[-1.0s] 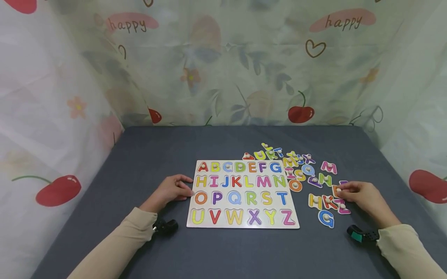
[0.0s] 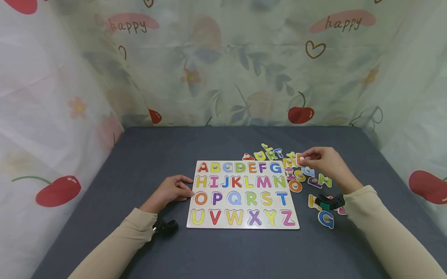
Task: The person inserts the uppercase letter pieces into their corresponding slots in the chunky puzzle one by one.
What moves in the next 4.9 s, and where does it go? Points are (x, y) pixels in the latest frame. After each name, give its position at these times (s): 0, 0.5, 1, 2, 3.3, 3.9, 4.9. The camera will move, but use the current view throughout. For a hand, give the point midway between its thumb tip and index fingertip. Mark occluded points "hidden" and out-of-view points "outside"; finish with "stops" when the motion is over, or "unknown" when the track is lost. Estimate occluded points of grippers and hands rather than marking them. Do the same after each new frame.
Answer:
orange letter E piece: (300, 159) (264, 158) (252, 165) stops
right hand: (297, 159) (262, 158) (252, 164) (250, 167) (287, 152) (313, 146) (340, 175)

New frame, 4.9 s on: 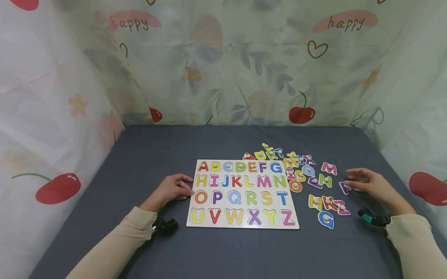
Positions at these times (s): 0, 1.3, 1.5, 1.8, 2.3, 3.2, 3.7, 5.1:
purple letter F piece: (344, 187) (333, 166) (321, 156) (294, 147) (267, 156) (262, 167) stops
right hand: (340, 175) (327, 164) (316, 156) (292, 148) (266, 156) (261, 166) (261, 166) (312, 160)

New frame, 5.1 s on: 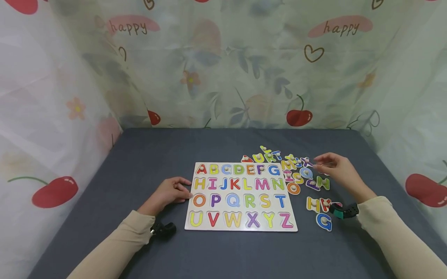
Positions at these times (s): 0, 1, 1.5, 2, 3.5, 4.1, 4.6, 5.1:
blue letter G piece: (324, 222) (324, 222) (323, 221) (310, 189) (274, 168) stops
right hand: (310, 162) (319, 213) (316, 217) (304, 188) (270, 168) (270, 169) (270, 169) (271, 166)

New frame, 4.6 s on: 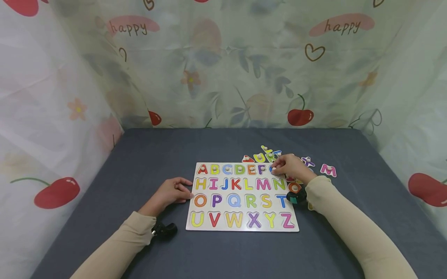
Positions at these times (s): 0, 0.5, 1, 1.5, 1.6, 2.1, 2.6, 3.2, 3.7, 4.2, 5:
yellow letter H piece: (315, 205) (315, 205) (315, 205) (315, 205) (315, 205) (314, 204) (314, 203) (268, 168) (221, 168) (202, 182) (200, 182)
right hand: (271, 169) (272, 166) (287, 159) (303, 181) (306, 187) (310, 201) (308, 202) (266, 168) (221, 169) (203, 179) (200, 182)

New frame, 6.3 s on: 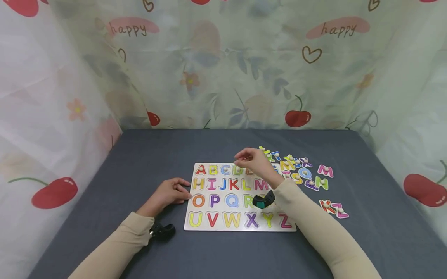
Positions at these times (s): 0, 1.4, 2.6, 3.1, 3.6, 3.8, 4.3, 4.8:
pink letter I piece: (287, 176) (288, 176) (282, 168) (252, 160) (222, 169) (214, 177) (212, 184) (212, 184)
right hand: (235, 160) (284, 171) (278, 164) (252, 160) (221, 169) (215, 175) (211, 182) (211, 183)

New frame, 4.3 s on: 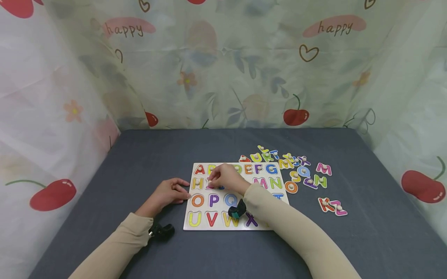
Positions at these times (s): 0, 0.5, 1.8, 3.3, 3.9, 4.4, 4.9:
right hand: (210, 182) (210, 182) (244, 167) (307, 163) (296, 157) stops

